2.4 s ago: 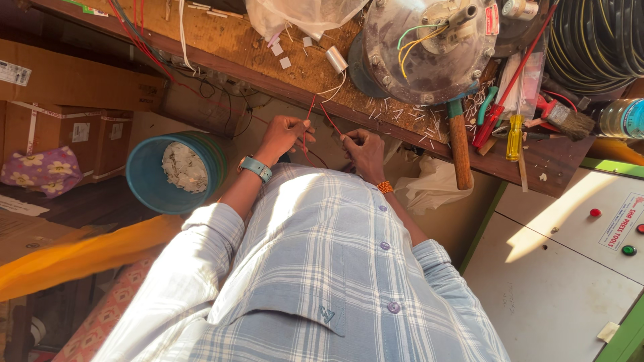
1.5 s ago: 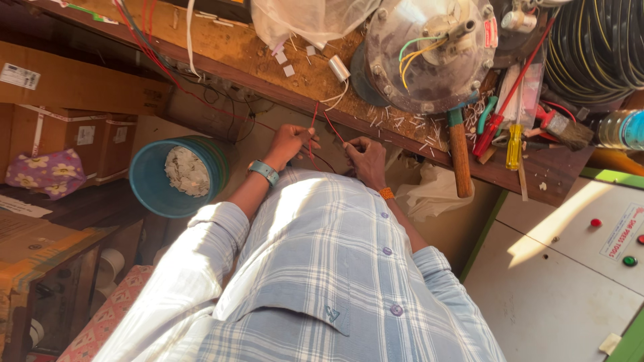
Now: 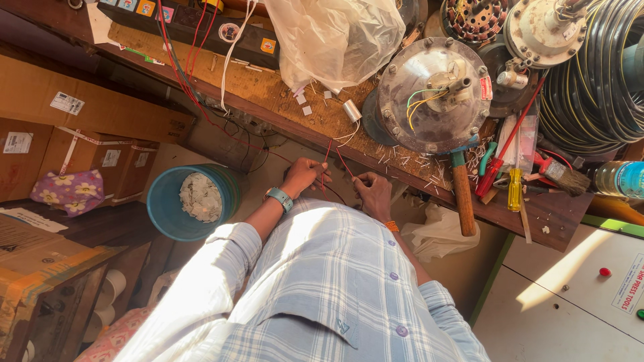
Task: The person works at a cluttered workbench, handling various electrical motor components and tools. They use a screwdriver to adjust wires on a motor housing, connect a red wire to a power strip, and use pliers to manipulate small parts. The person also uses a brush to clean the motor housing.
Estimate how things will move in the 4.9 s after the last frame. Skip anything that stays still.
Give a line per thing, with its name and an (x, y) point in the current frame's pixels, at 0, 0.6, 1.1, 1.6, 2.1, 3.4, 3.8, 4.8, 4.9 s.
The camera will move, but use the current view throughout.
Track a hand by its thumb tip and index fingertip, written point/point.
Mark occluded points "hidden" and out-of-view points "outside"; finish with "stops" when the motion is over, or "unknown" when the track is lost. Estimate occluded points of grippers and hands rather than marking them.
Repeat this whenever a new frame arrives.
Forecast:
red test lead wire: (334, 171) (336, 170) (341, 199) (370, 177) (466, 277) hidden hidden hidden hidden
silver capacitor with white leads: (351, 110) (351, 110) (351, 110) (351, 110) (351, 110) (355, 114) (355, 119) (424, 164) (412, 158)
left hand: (326, 164)/(328, 175) (326, 164)/(327, 175) (329, 165)/(336, 171) (359, 141)/(370, 141) (247, 10)/outside (257, 158)/(249, 136) (261, 172)/(252, 153) (367, 160)/(374, 153) (365, 157)/(372, 149)
right hand: (354, 178)/(356, 182) (354, 178)/(355, 183) (377, 180)/(374, 177) (387, 163)/(395, 159) (497, 276)/(495, 278) (355, 144)/(356, 133) (352, 139)/(355, 136) (431, 150)/(429, 148) (430, 141)/(430, 137)

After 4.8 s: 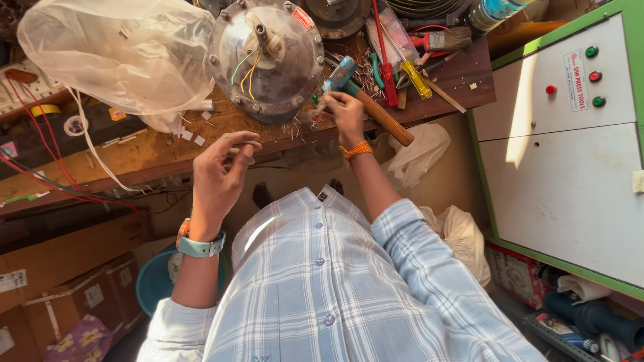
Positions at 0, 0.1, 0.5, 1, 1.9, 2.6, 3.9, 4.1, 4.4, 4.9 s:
green-handled screwdriver: (316, 98) hidden hidden hidden (331, 78) (307, 73) (305, 55) (305, 54) (310, 53) (310, 60)
left hand: (251, 147)/(254, 136) (245, 145)/(248, 134) (241, 158)/(246, 148) (254, 77)/(221, 45) (269, 72)/(256, 1) (275, 69)/outside (283, 69)/outside (284, 68)/outside (284, 67)/outside (286, 68)/outside
right hand: (328, 95)/(326, 94) (322, 88)/(321, 85) (294, 72)/(307, 52) (314, 22)/(310, 18) (339, 86)/(336, 77) (301, 73)/(306, 64) (301, 72)/(294, 38) (302, 47)/(297, 23) (308, 44)/(311, 44) (304, 48)/(315, 69)

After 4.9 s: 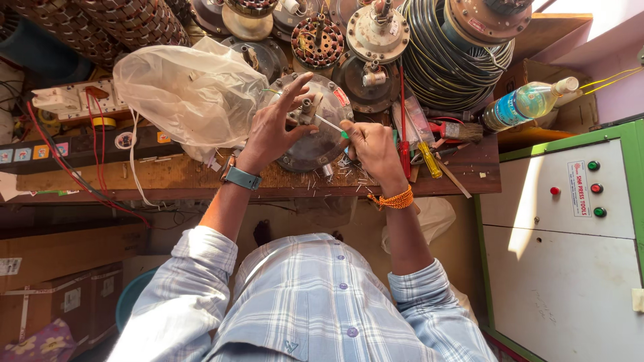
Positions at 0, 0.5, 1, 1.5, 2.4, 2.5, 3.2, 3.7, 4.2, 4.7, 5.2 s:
silver capacitor with white leads: (327, 170) (327, 170) (327, 170) (327, 170) (327, 170) (327, 170) (327, 170) (327, 170) (327, 170) (327, 170) (337, 180)
green-handled screwdriver: (340, 132) (339, 126) (344, 131) (346, 130) (341, 138) (341, 143) (340, 116) (336, 138) (374, 168) (347, 158) (346, 178)
small white plastic capacitor holder: (307, 112) (307, 112) (307, 112) (307, 112) (304, 112) (304, 112) (304, 114) (309, 119) (249, 158) (251, 182) (260, 191)
left hand: (319, 134)/(305, 72) (316, 133)/(306, 73) (318, 134)/(308, 74) (317, 134)/(308, 74) (313, 129)/(316, 88) (308, 129)/(317, 90) (310, 124)/(298, 104) (309, 127)/(298, 112) (250, 167)/(232, 160) (252, 189)/(247, 183) (253, 193)/(251, 180)
right hand: (338, 122)/(343, 139) (338, 121)/(348, 131) (331, 137)/(347, 125) (337, 139)/(351, 118) (331, 144)/(345, 137) (331, 144)/(345, 133) (315, 116)/(326, 116) (318, 125)/(326, 121) (363, 164)/(366, 159) (344, 156)/(351, 143) (341, 177)/(344, 173)

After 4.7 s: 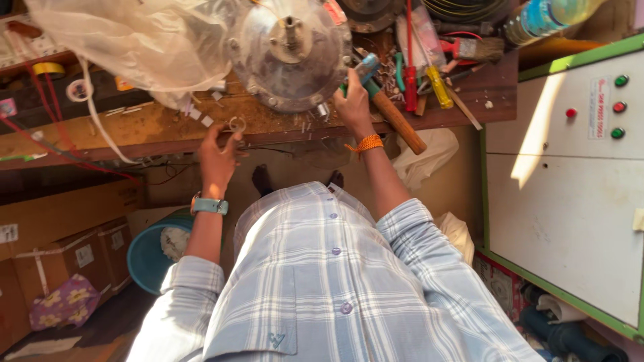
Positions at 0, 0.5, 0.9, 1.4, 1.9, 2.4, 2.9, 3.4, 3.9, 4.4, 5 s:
silver capacitor with white leads: (323, 110) (330, 118) (281, 136) (265, 140) (273, 148) (275, 144) (253, 120) (231, 107) (233, 108) stops
green-handled screwdriver: (343, 89) (343, 114) (299, 137) (278, 162) (284, 155) (283, 154) (341, 124) (339, 81) stops
red-handled paintbrush: (468, 49) (468, 49) (468, 49) (468, 49) (468, 49) (468, 49) (468, 49) (468, 49) (468, 49) (463, 44) (517, 49)
small white plastic capacitor holder: (236, 126) (247, 135) (288, 150) (269, 144) (274, 158) (275, 153) (246, 126) hidden hidden hidden hidden
round metal fan motor with shaft and wires: (291, 54) (291, 54) (291, 54) (291, 54) (291, 54) (291, 54) (291, 54) (291, 54) (291, 54) (286, 44) (285, 42)
left hand: (239, 133)/(232, 127) (240, 139)/(236, 123) (286, 144)/(279, 125) (274, 147)/(263, 121) (278, 154)/(269, 132) (277, 151)/(262, 126) (256, 131)/(233, 105) (222, 119)/(222, 108) (236, 84)/(234, 77) (277, 26)/outside (291, 24)/(268, 17)
right hand: (339, 86)/(347, 70) (338, 113)/(340, 107) (284, 140)/(290, 118) (277, 148)/(276, 123) (274, 151)/(275, 129) (274, 150)/(274, 129) (323, 117)/(334, 106) (408, 83)/(402, 77) (444, 59)/(446, 26) (450, 66)/(446, 36) (497, 45)/(508, 41)

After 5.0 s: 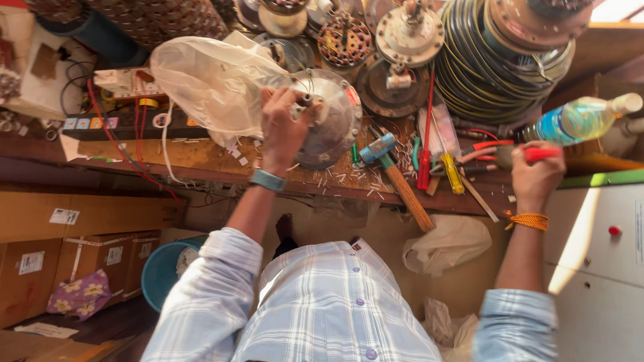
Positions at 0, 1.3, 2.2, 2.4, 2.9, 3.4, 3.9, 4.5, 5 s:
red-handled paintbrush: (523, 155) (341, 153) (297, 175) (277, 167) (315, 101) (275, 71) (250, 52) (299, 102) (255, 64)
left hand: (324, 104)/(308, 96) (325, 108)/(313, 94) (325, 106)/(321, 92) (316, 91)/(318, 82) (302, 152)/(278, 113) (317, 159)/(281, 120) (314, 157)/(281, 122) (311, 156)/(278, 121) (309, 154)/(276, 122)
right hand: (517, 149)/(527, 148) (354, 154)/(359, 158) (339, 177)/(343, 162) (331, 174)/(337, 160) (398, 103)/(405, 84) unknown

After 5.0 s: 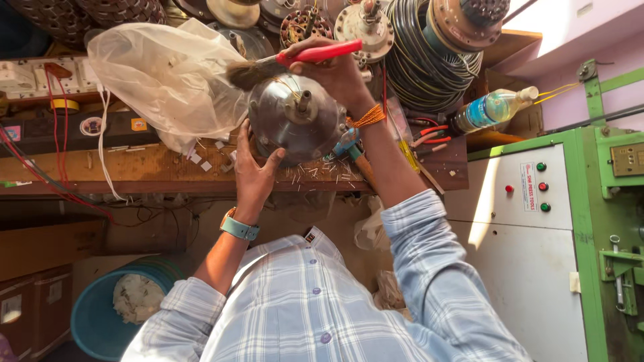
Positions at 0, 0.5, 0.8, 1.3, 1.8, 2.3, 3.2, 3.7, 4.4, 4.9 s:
green-handled screwdriver: hidden hidden hidden hidden hidden hidden hidden hidden (359, 127) (331, 110)
red-handled paintbrush: (280, 61) (333, 118) (258, 115) (237, 133) (348, 119) (307, 41) (427, 160) (439, 137) stops
left hand: (287, 151)/(246, 119) (289, 154)/(244, 117) (290, 159)/(251, 120) (270, 145)/(266, 133) (283, 145)/(262, 123) (284, 141)/(257, 117) (273, 131)/(270, 125) (268, 136)/(267, 133) (298, 104)/(297, 86) (302, 104)/(312, 86)
right hand: (302, 67)/(301, 51) (375, 139)/(375, 126) (287, 133)/(286, 118) (310, 147)/(313, 144) (397, 129)/(402, 126) (320, 46)/(330, 42) (446, 159)/(442, 160) (317, 131)/(318, 127) (352, 127)/(350, 115) (327, 117)/(325, 105)

